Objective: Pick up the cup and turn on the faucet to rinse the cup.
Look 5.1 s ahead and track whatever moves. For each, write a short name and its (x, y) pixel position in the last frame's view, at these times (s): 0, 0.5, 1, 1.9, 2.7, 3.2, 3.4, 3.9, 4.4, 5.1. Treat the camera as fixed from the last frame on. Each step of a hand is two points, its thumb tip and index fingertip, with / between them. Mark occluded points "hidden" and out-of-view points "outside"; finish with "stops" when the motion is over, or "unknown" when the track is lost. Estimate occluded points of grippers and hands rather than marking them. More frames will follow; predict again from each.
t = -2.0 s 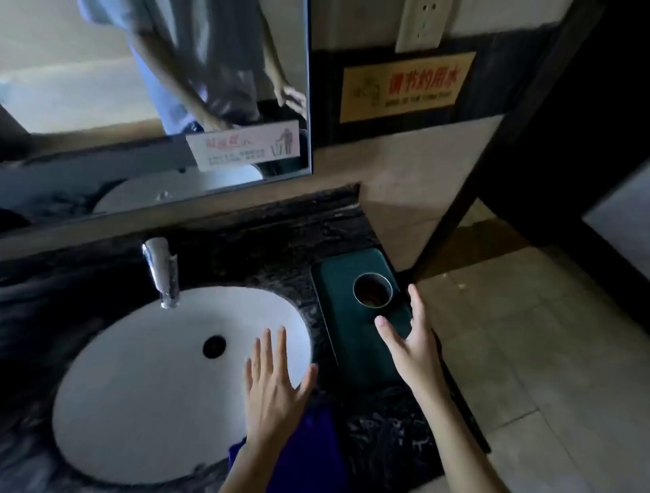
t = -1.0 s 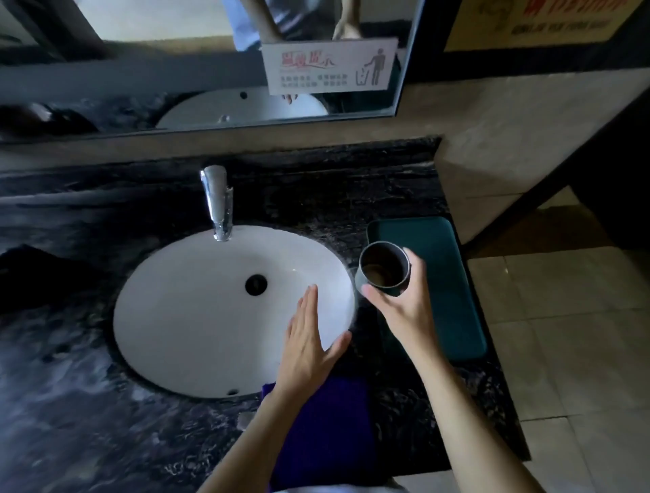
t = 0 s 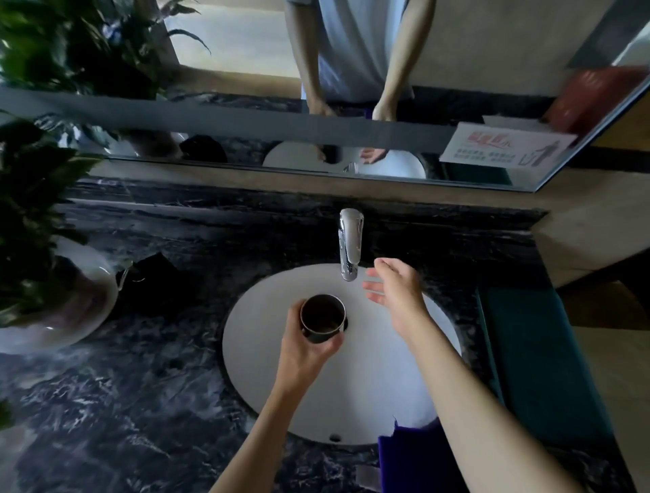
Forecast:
dark green cup: (323, 317) (322, 303) (323, 301) (329, 291) (337, 296) (340, 292) (340, 290) (339, 298) (333, 298) (334, 304)
left hand: (342, 335)/(317, 304) (341, 318)/(314, 288) (339, 315)/(318, 290) (351, 300)/(329, 285) (348, 281)/(352, 285) (336, 277)/(353, 291) (333, 274)/(355, 289) (340, 278)/(348, 297) (320, 277)/(343, 289) (319, 288)/(347, 293)
right hand: (378, 263)/(372, 264) (353, 254)/(346, 267) (354, 238)/(349, 252) (371, 297)/(365, 293) (353, 285)/(340, 285) (352, 281)/(350, 289) (341, 277)/(343, 283) (346, 283)/(345, 297) (334, 290)/(338, 281) (333, 291)/(334, 284)

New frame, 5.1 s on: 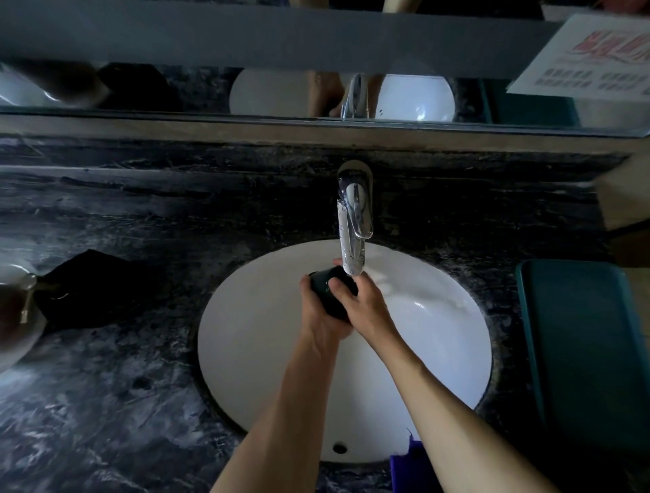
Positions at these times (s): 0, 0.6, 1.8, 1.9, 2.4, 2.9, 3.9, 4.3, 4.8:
dark green cup: (334, 292) (336, 291) (342, 284) (344, 286) (345, 287) (346, 282) (329, 279) (345, 284) (342, 281)
left hand: (315, 271)/(350, 276) (325, 269)/(351, 278) (354, 264)/(355, 277) (354, 264)/(357, 276) (351, 262)/(356, 279) (367, 298)/(346, 268) (349, 299)/(325, 267) (358, 304)/(339, 268) (356, 300)/(339, 264)
right hand: (333, 279)/(333, 267) (353, 271)/(345, 274) (351, 272)/(349, 280) (365, 273)/(343, 290) (366, 276)/(343, 293) (368, 269)/(347, 270) (366, 275)/(360, 264) (368, 279)/(354, 271) (363, 277)/(353, 269)

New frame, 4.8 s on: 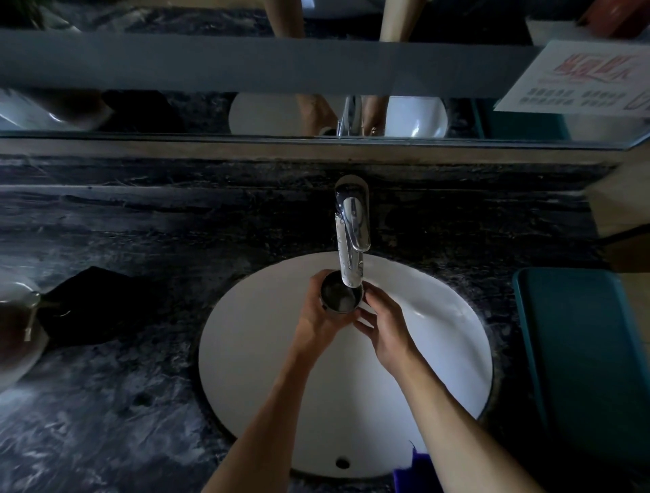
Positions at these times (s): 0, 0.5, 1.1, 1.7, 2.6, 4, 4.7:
dark green cup: (341, 293) (341, 295) (343, 297) (345, 306) (340, 303) (337, 292) (340, 302)
left hand: (356, 312)/(338, 276) (358, 313)/(336, 280) (359, 317)/(338, 285) (353, 279)/(352, 296) (331, 280)/(346, 293) (314, 285)/(341, 297) (326, 277)/(355, 290)
right hand: (362, 289)/(352, 281) (365, 291)/(351, 281) (363, 288)/(347, 281) (350, 294)/(340, 290) (350, 281)/(339, 292) (333, 289)/(341, 276) (346, 285)/(341, 279)

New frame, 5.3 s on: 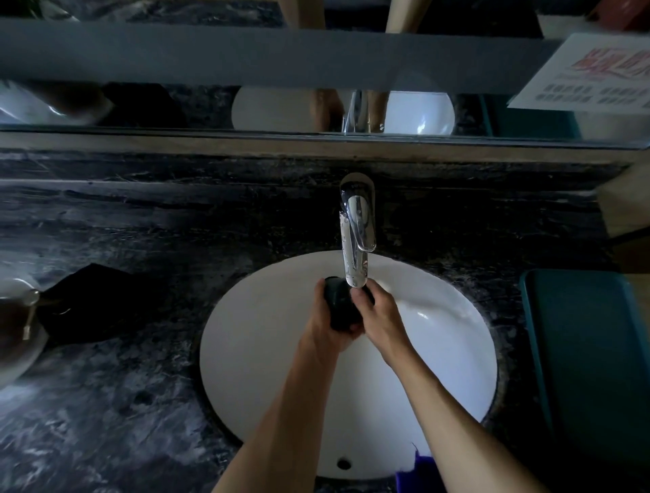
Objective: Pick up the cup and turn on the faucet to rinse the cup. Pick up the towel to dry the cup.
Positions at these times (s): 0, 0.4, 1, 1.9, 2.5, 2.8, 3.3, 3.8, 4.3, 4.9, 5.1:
dark green cup: (343, 303) (353, 305) (347, 289) (354, 291) (345, 305) (344, 318) (316, 321) (310, 365) (327, 402) (351, 428) (354, 428)
purple towel: (419, 477) (419, 477) (419, 477) (419, 477) (419, 477) (419, 477) (419, 477) (419, 477) (419, 477) (448, 490) (445, 470)
left hand: (324, 280)/(360, 293) (371, 294)/(359, 286) (368, 307)/(348, 274) (373, 313)/(352, 275) (367, 315)/(340, 291) (340, 296)/(346, 307) (301, 302)/(315, 312) (302, 348)/(303, 345) (327, 387)/(316, 370) (354, 412)/(341, 391) (356, 410)/(342, 384)
right hand: (349, 289)/(348, 281) (371, 294)/(356, 286) (378, 300)/(369, 296) (377, 290)/(362, 290) (372, 296)/(354, 299) (364, 300)/(353, 300) (363, 234)/(353, 257) (362, 266)/(353, 287) (434, 475)/(426, 460) outside outside/(467, 489)

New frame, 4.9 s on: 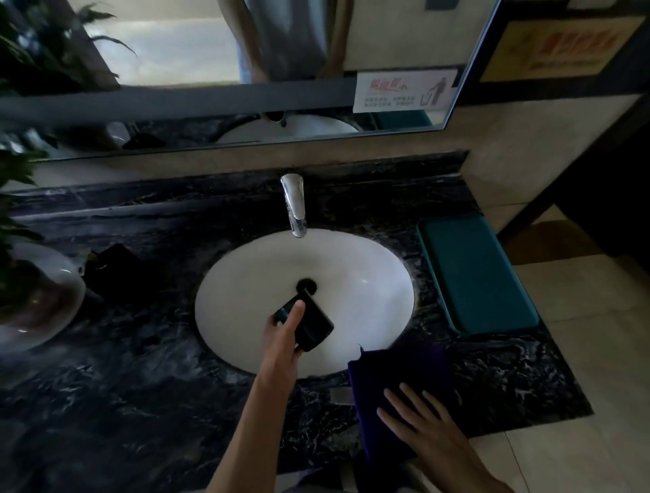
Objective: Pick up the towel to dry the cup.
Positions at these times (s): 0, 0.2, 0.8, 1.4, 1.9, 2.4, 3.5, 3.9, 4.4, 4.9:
dark green cup: (305, 321) (304, 313) (303, 276) (301, 261) (303, 261) (304, 263) (302, 259) (299, 262) (304, 257) (309, 249)
purple towel: (403, 401) (393, 377) (335, 288) (333, 276) (329, 275) (328, 280) (331, 275) (326, 279) (332, 277) (333, 289)
left hand: (302, 303)/(296, 302) (300, 293)/(295, 292) (309, 258)/(306, 255) (300, 223)/(309, 239) (293, 227)/(315, 241) (300, 233)/(315, 254) (298, 231)/(313, 241) (279, 232)/(314, 235) (280, 228)/(285, 219) (282, 229)/(329, 240)
right hand: (407, 439)/(376, 407) (396, 362)/(391, 354) (332, 254)/(322, 242) (333, 228)/(319, 225) (331, 226)/(318, 218) (327, 232)/(320, 222) (334, 220)/(314, 219) (303, 230)/(302, 223) (301, 239)/(305, 216) (309, 224)/(306, 219)

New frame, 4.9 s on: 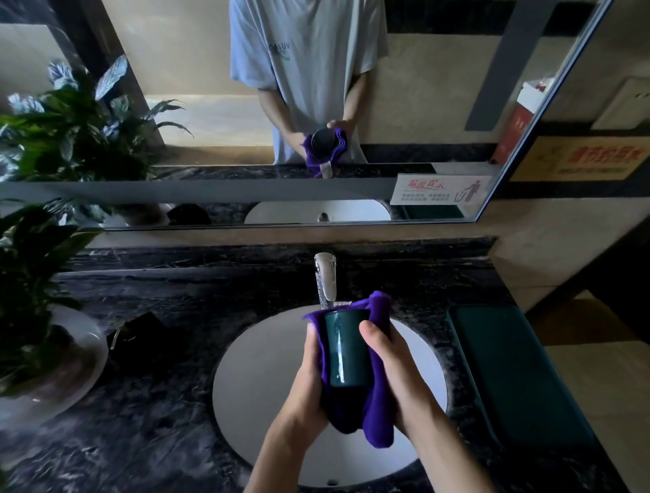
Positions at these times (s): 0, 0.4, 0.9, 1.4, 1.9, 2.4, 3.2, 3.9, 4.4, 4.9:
dark green cup: (347, 348) (352, 338) (366, 336) (364, 336) (350, 341) (347, 329) (346, 331) (349, 328) (339, 327) (331, 330)
purple towel: (364, 381) (349, 367) (347, 341) (343, 340) (334, 363) (333, 364) (330, 364) (339, 360) (341, 377) (351, 379)
left hand: (320, 321)/(367, 336) (324, 315)/(340, 302) (328, 321)/(365, 307) (370, 329)/(324, 282) (316, 313)/(337, 316) (322, 307)/(331, 303) (309, 297)/(349, 292) (330, 308)/(346, 305) (342, 321)/(344, 311) (326, 328)/(355, 333)
right hand: (353, 325)/(346, 314) (365, 316)/(385, 274) (364, 316)/(376, 283) (365, 320)/(382, 285) (357, 327)/(368, 295) (362, 326)/(366, 289) (363, 327)/(373, 287) (361, 325)/(364, 303) (384, 309)/(370, 300) (360, 324)/(333, 321)

